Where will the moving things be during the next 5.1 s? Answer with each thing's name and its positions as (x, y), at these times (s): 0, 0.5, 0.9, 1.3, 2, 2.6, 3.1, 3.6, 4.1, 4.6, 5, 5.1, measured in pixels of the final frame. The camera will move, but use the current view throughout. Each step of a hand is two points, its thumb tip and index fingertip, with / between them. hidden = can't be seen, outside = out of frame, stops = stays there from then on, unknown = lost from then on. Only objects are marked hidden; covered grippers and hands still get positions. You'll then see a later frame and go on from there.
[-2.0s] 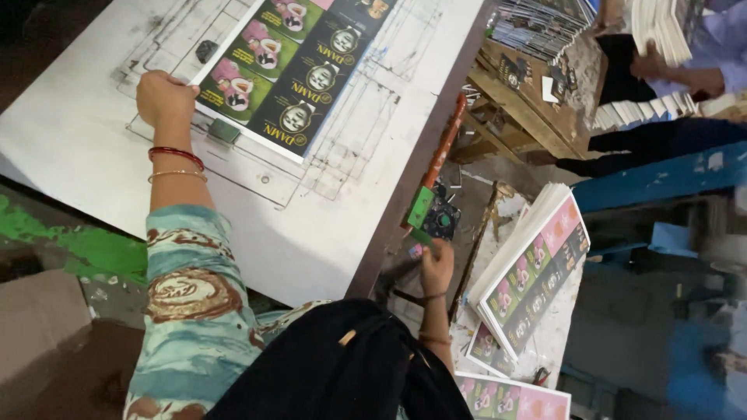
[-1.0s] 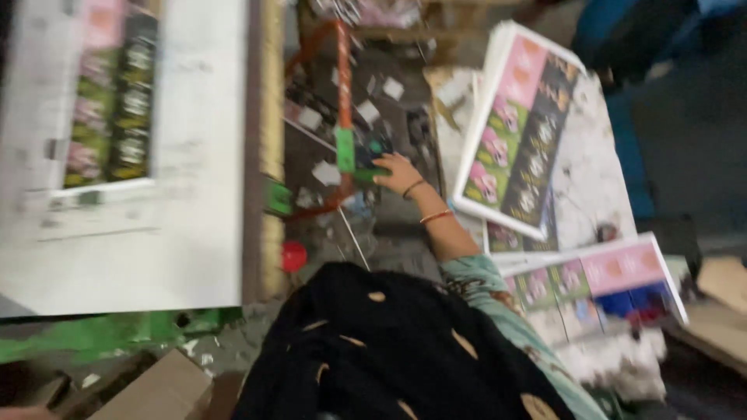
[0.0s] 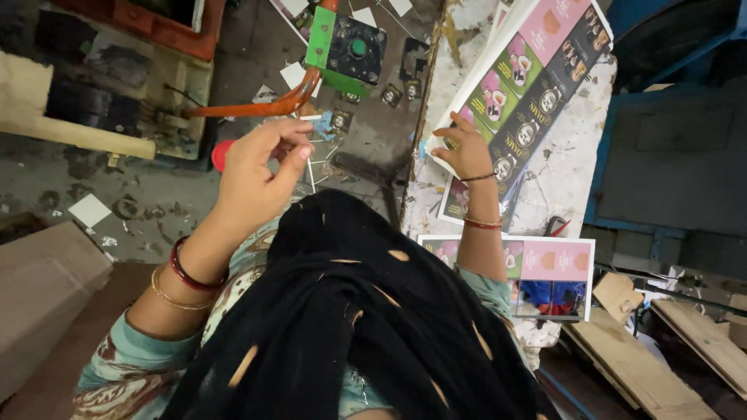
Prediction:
printed pink, green and black label sheet: (531, 91) (531, 91) (528, 93) (493, 116) outside outside hidden outside outside outside hidden outside
left hand: (307, 152)/(309, 128) (337, 155)/(342, 132) (348, 157)/(354, 138) (389, 174)/(396, 169) (247, 14)/outside outside unknown
right hand: (433, 153)/(436, 133) (428, 151)/(430, 132) (436, 145)/(436, 129) (408, 183)/(419, 156) (318, 204)/(320, 198) (236, 188)/(237, 180) (211, 179)/(215, 168) (212, 184)/(216, 174) (218, 172)/(223, 165) (225, 168)/(228, 158) (226, 172)/(231, 163) (225, 173)/(231, 164)

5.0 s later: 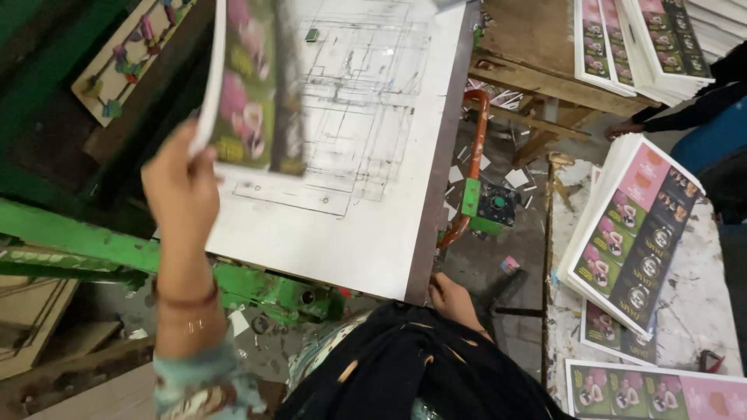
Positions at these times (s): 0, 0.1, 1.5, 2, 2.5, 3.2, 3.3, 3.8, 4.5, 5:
printed pink, green and black label sheet: (257, 70) (279, 54) (339, 97) (345, 115) stops
printed pink, green and black label sheet: (634, 233) (634, 233) (634, 233) (634, 233) (634, 233) (634, 233) (634, 233) (634, 233) (671, 221) (658, 222)
left hand: (210, 148)/(203, 124) (219, 119)/(213, 96) (267, 165)/(254, 163) (180, 244)/(146, 237) (270, 312)/(255, 300) (573, 270)/(572, 255) (568, 271)/(567, 252) (580, 272)/(577, 254) (613, 280)/(610, 270) (596, 289)/(592, 286)
right hand: (431, 287)/(433, 280) (431, 288)/(433, 281) (485, 231)/(501, 211) (482, 218)/(499, 193) (523, 233)/(520, 216) (613, 275)/(609, 252) (615, 273)/(611, 252) (621, 271)/(617, 255) (641, 266)/(640, 257) (677, 286)/(697, 284)

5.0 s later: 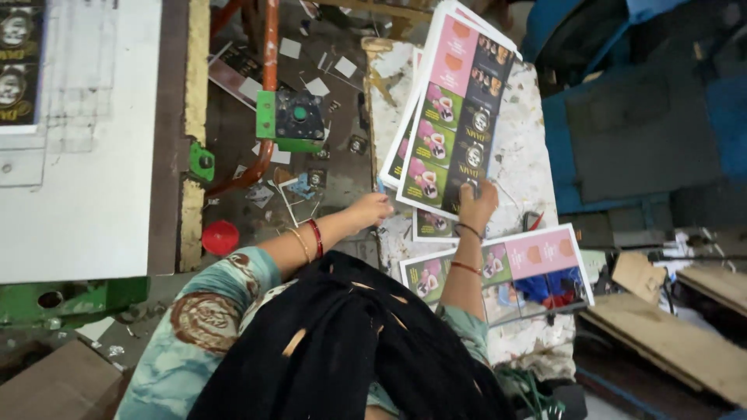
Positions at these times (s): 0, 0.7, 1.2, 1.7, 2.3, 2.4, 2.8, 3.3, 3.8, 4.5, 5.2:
printed pink, green and black label sheet: (459, 117) (440, 160) outside outside outside outside outside stops
printed pink, green and black label sheet: hidden (441, 111) (441, 111) (441, 111) (441, 111) (441, 111) (441, 111) (441, 111) (441, 111) (441, 111) (435, 96)
left hand: (393, 207)/(392, 204) (368, 213)/(377, 196) (51, 127)/(62, 120) outside outside outside unknown
right hand: (461, 185)/(477, 179) (425, 243)/(430, 236) (229, 132)/(250, 84) (226, 150)/(230, 134) (285, 139)/(298, 109) (284, 142)/(296, 111) (274, 127)/(282, 103) (348, 140)/(351, 124) (375, 168)/(367, 150) (372, 163)/(364, 149) (378, 150)/(373, 132)

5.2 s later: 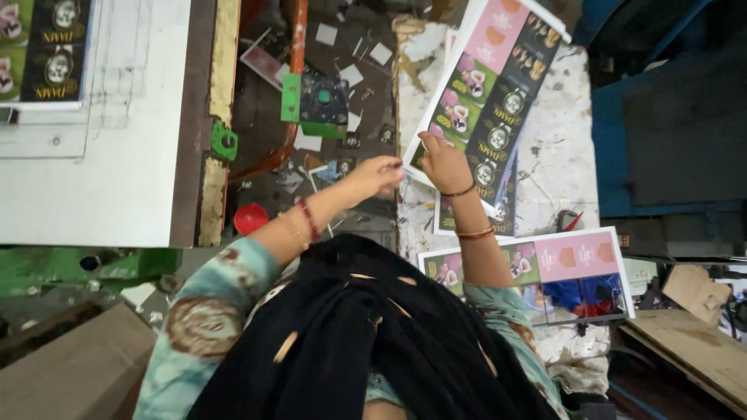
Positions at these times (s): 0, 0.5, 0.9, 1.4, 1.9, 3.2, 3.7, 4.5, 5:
printed pink, green and black label sheet: (488, 99) (468, 127) (465, 106) outside outside outside stops
left hand: (398, 171)/(403, 165) (393, 172)/(400, 167) (260, 184)/(268, 176) (102, 191)/(103, 181) (75, 99)/(63, 80) outside outside (299, 160)/(298, 148) (328, 172)/(327, 161)
right hand: (425, 156)/(421, 137) (463, 205)/(484, 193) (399, 198)/(402, 191) (195, 135)/(207, 131) (195, 77)/(198, 52) (318, 124)/(333, 93) (324, 124)/(327, 94) (445, 162)/(453, 137) (440, 157)/(437, 136)

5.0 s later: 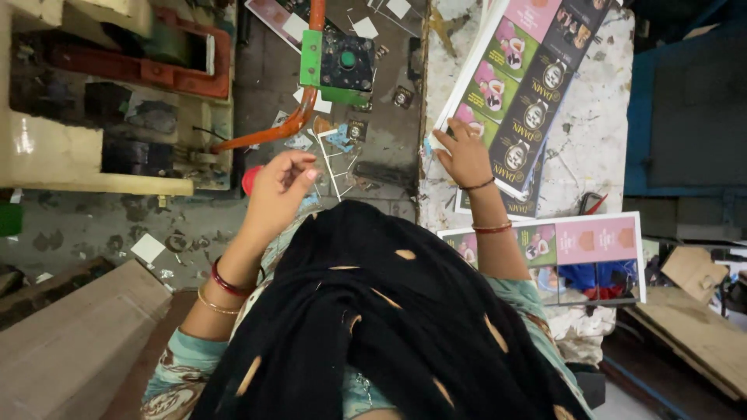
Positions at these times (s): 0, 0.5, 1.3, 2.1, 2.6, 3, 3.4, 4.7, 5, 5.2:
printed pink, green and black label sheet: (528, 84) (514, 78) (473, 119) outside outside outside outside outside stops
left hand: (312, 172)/(312, 159) (336, 168)/(338, 155) (385, 174)/(392, 160) (42, 142)/(24, 151) outside outside (10, 41)/outside outside unknown
right hand: (437, 152)/(434, 130) (454, 140)/(451, 125) (459, 210)/(472, 199) (143, 95)/(150, 78) (20, 102)/outside (78, 32)/outside (185, 51)/(183, 30) (315, 84)/(345, 57) (292, 80)/(320, 58) (308, 87)/(330, 49)

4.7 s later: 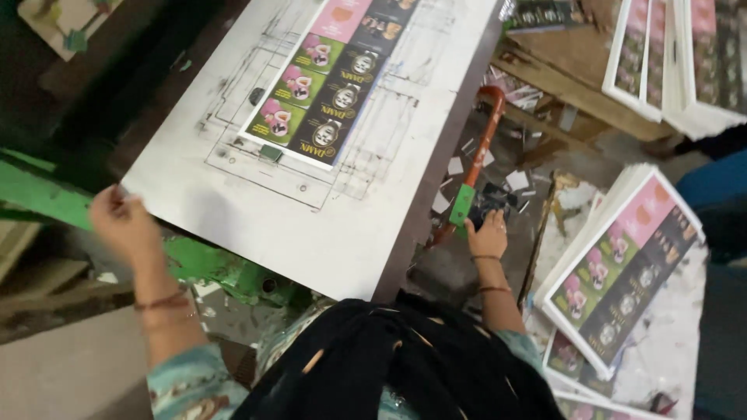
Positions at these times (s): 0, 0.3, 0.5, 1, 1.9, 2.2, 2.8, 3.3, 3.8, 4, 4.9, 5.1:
printed pink, green and black label sheet: (624, 268) (624, 268) (624, 268) (624, 268) (624, 268) (624, 268) (624, 268) (624, 268) (624, 268) (624, 268) (624, 268) (644, 264)
right hand: (465, 220)/(495, 208) (453, 214)/(479, 205) (463, 222)/(491, 202) (561, 303)/(569, 274) (563, 305)/(572, 283) (564, 308)/(570, 286) (562, 301)/(560, 285) stops

